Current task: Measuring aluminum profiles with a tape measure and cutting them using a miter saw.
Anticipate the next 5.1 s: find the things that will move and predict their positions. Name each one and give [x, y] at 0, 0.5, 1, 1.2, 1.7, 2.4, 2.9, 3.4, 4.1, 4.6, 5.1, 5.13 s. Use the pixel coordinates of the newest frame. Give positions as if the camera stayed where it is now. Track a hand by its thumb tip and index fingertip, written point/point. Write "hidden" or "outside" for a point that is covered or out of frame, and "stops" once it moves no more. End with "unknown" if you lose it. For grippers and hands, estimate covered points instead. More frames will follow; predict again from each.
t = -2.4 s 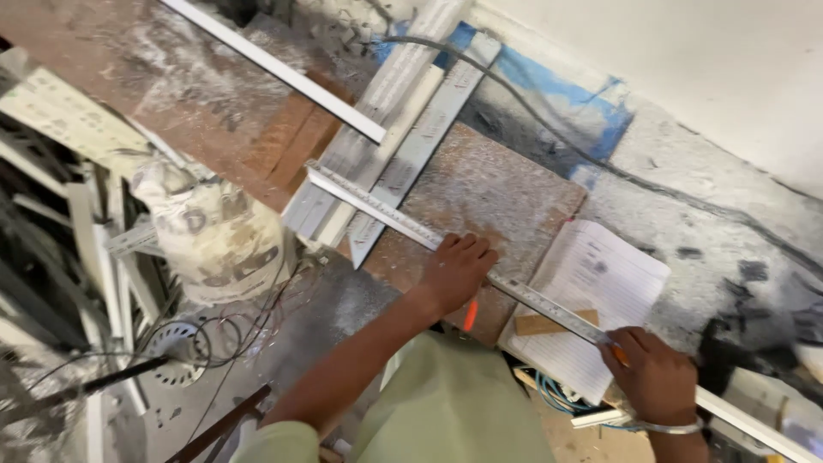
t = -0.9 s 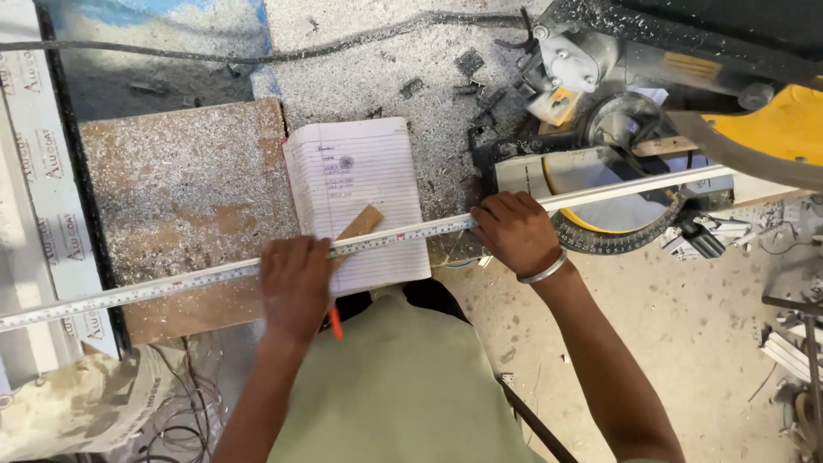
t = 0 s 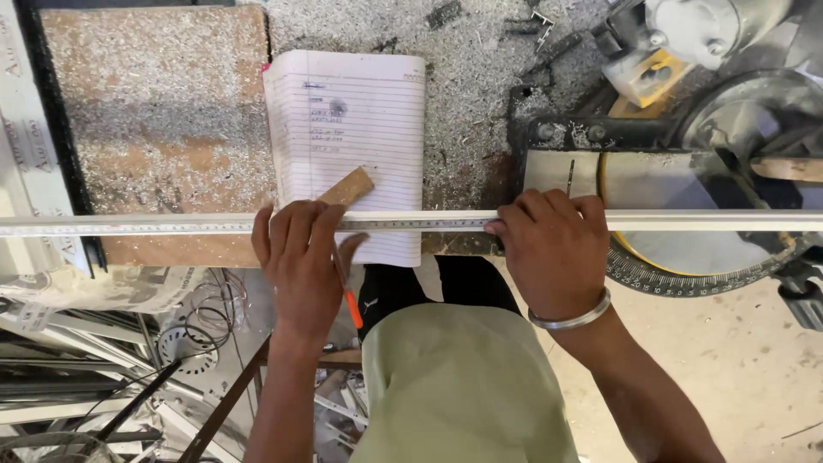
orange tape measure: [496, 225] [495, 219] [497, 214] [498, 213] [500, 212] [498, 212] [504, 210] [467, 322] [399, 283] [376, 236] stops
pen with orange cap: [347, 293] [431, 318] [439, 305] [442, 303] [451, 300] [447, 299] [344, 311] [266, 396] [205, 411] [301, 268] [369, 215] [369, 216]
long white aluminum profile: [424, 219] [448, 184] [456, 181] [458, 181] [464, 182] [459, 182] [475, 177] [390, 228] [390, 228] [445, 224] [508, 188] [511, 187]
left hand: [351, 227]/[340, 209] [465, 245]/[464, 242] [463, 247]/[456, 245] [464, 246]/[457, 243] [467, 244]/[460, 244] [465, 245]/[458, 244] [402, 252]/[394, 247] [239, 354]/[291, 302] [181, 363]/[238, 300] [380, 229]/[382, 219] [444, 215]/[442, 206] [445, 214]/[444, 204]
right hand: [490, 224]/[507, 223] [496, 221]/[507, 214] [496, 215]/[509, 206] [500, 216]/[513, 204] [502, 216]/[514, 209] [500, 215]/[512, 206] [502, 213]/[515, 202] [464, 335]/[457, 296] [382, 281]/[398, 239] [443, 233]/[477, 197] [452, 213]/[477, 193] [453, 213]/[478, 192]

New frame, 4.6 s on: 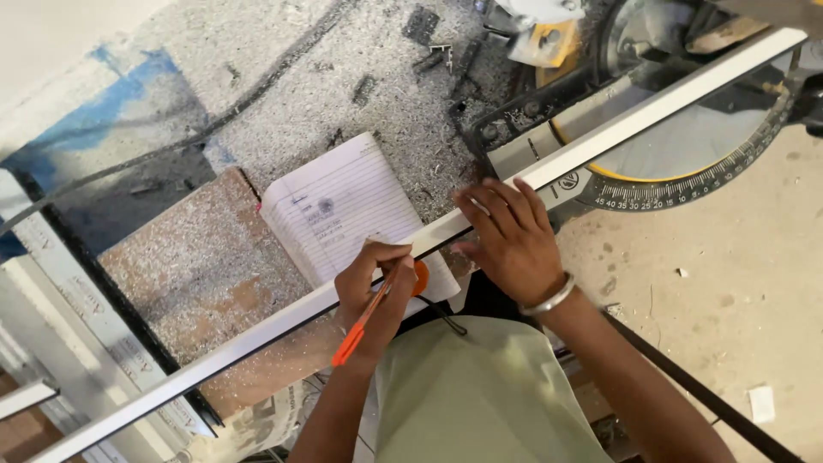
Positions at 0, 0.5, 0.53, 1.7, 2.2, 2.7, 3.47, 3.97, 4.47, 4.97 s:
pen with orange cap: [368, 314] [394, 252] [395, 253] [403, 246] [372, 339] [456, 296] [733, 187] outside [772, 63] [779, 29]
long white aluminum profile: [440, 231] [476, 182] [477, 179] [487, 170] [563, 192] [688, 149] [802, 71] outside [708, 89] [652, 85]
yellow and black miter saw: [656, 71] [656, 71] [656, 71] [656, 71] [656, 71] [656, 71] [656, 71] [656, 71] outside outside
left hand: [409, 258]/[406, 250] [451, 222]/[445, 217] [451, 221]/[446, 215] [452, 213]/[449, 203] [385, 286]/[379, 264] [459, 244]/[452, 221] [732, 118]/[746, 87] outside [780, 20]/outside [747, 21]/[702, 22]
right hand: [458, 236]/[466, 197] [457, 217]/[467, 192] [458, 216]/[468, 191] [467, 202]/[467, 184] [461, 248]/[470, 223] [700, 133]/[737, 94] outside outside outside outside

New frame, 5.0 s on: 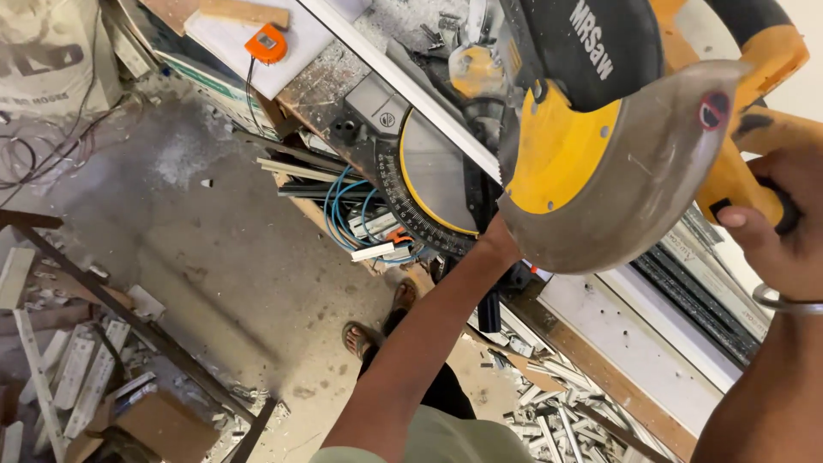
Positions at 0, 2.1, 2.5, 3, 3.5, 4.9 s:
pen with orange cap: [532, 270] [486, 266] [484, 273] [503, 289] hidden [314, 162]
long white aluminum profile: [476, 152] [586, 287] [586, 299] [599, 318] [549, 334] outside
yellow and black miter saw: [604, 116] hidden [569, 163] [574, 184] [552, 195] [568, 314]
left hand: [532, 236]/[525, 219] [509, 223]/[512, 212] [525, 227]/[522, 203] [550, 229]/[543, 188] [542, 216]/[541, 183] [327, 124]/[349, 101]

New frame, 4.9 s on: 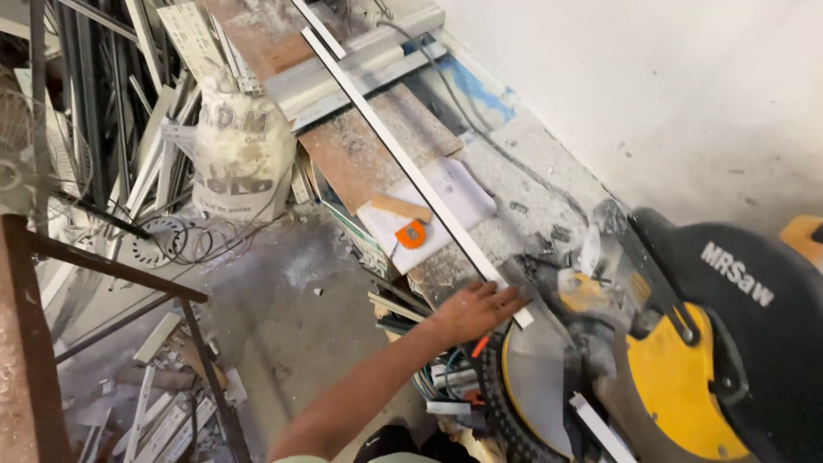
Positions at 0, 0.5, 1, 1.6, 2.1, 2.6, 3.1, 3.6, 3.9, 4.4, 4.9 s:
orange tape measure: [410, 235] [410, 235] [410, 235] [410, 235] [410, 235] [410, 235] [463, 244] [402, 185] [385, 153] [432, 160] [433, 151]
pen with orange cap: [482, 343] [382, 113] [385, 65] [554, 365] [557, 384] [400, 166] [359, 121] [365, 127] [353, 121] [311, 43] [337, 84]
long white aluminum profile: [602, 430] [602, 430] [602, 430] [602, 430] [627, 410] [532, 271] [438, 171] [438, 170] [438, 170] [434, 160] [419, 168]
shorter white aluminum profile: [414, 176] [334, 1] outside hidden hidden [353, 18] stops
left hand: [498, 313]/[521, 298] [380, 94]/[388, 72] [392, 55]/[377, 20] [597, 382]/[614, 367] [595, 386]/[602, 368] [426, 161]/[439, 144] [378, 107]/[392, 99] [380, 135]/[396, 130] [373, 138]/[396, 127] [341, 44]/[344, 43] [363, 72]/[365, 58]

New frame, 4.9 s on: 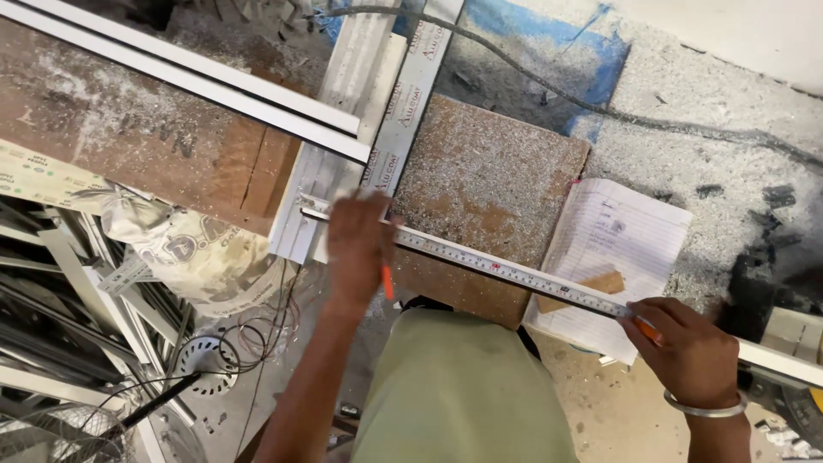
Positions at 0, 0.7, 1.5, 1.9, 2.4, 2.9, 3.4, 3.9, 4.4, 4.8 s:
orange tape measure: [646, 329] [621, 313] [613, 306] [663, 310] [795, 354] [784, 352] outside [808, 365] outside outside
pen with orange cap: [387, 273] [468, 300] [465, 301] [462, 309] [396, 264] [645, 355] [565, 325] [530, 298] [758, 412] [743, 403]
long white aluminum profile: [559, 287] [542, 281] [547, 279] [606, 295] [635, 306] [691, 325] [713, 332] [711, 330] [727, 329] [740, 329]
left hand: [396, 218]/[386, 198] [475, 269]/[475, 256] [469, 265]/[473, 250] [476, 267]/[477, 251] [390, 232]/[397, 233] [649, 313]/[662, 300] [566, 278]/[574, 274] [526, 267]/[533, 265] [766, 382]/[781, 367] [745, 361]/[759, 359]
right hand: [624, 319]/[634, 313] [599, 307]/[611, 304] [597, 298]/[607, 293] [638, 311]/[645, 296] [751, 355]/[767, 347] [744, 352]/[758, 348] [792, 371]/[816, 371] [800, 360]/[813, 364] [816, 360]/outside [816, 360]/outside

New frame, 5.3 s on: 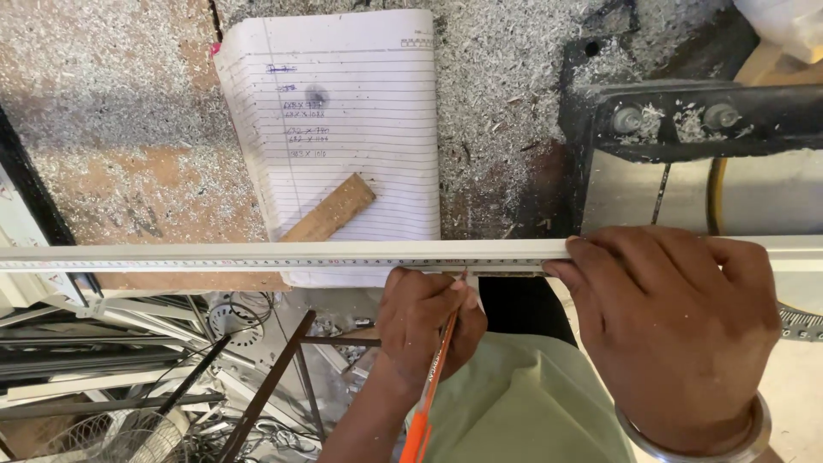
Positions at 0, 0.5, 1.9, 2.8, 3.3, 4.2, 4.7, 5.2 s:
orange tape measure: [550, 264] [552, 258] [559, 259] [523, 373] [402, 396] [365, 273] stops
pen with orange cap: [435, 370] [441, 366] [445, 365] [204, 426] outside [148, 395] [308, 275] [328, 266]
long white aluminum profile: [424, 251] [430, 247] [441, 247] [347, 231] [347, 231] [399, 257] [459, 255] [468, 237]
left hand: [471, 287]/[458, 291] [472, 283]/[462, 289] [472, 284]/[466, 285] [164, 381]/[225, 312] [157, 460]/[214, 371] [257, 332]/[260, 295] [434, 277]/[432, 273] [448, 255]/[447, 242]
right hand: [557, 263]/[580, 252] [560, 259]/[584, 252] [559, 256]/[585, 245] [505, 380]/[529, 360] [398, 382]/[395, 314] [444, 291]/[491, 263] [449, 289]/[492, 246] [487, 251]/[522, 220]

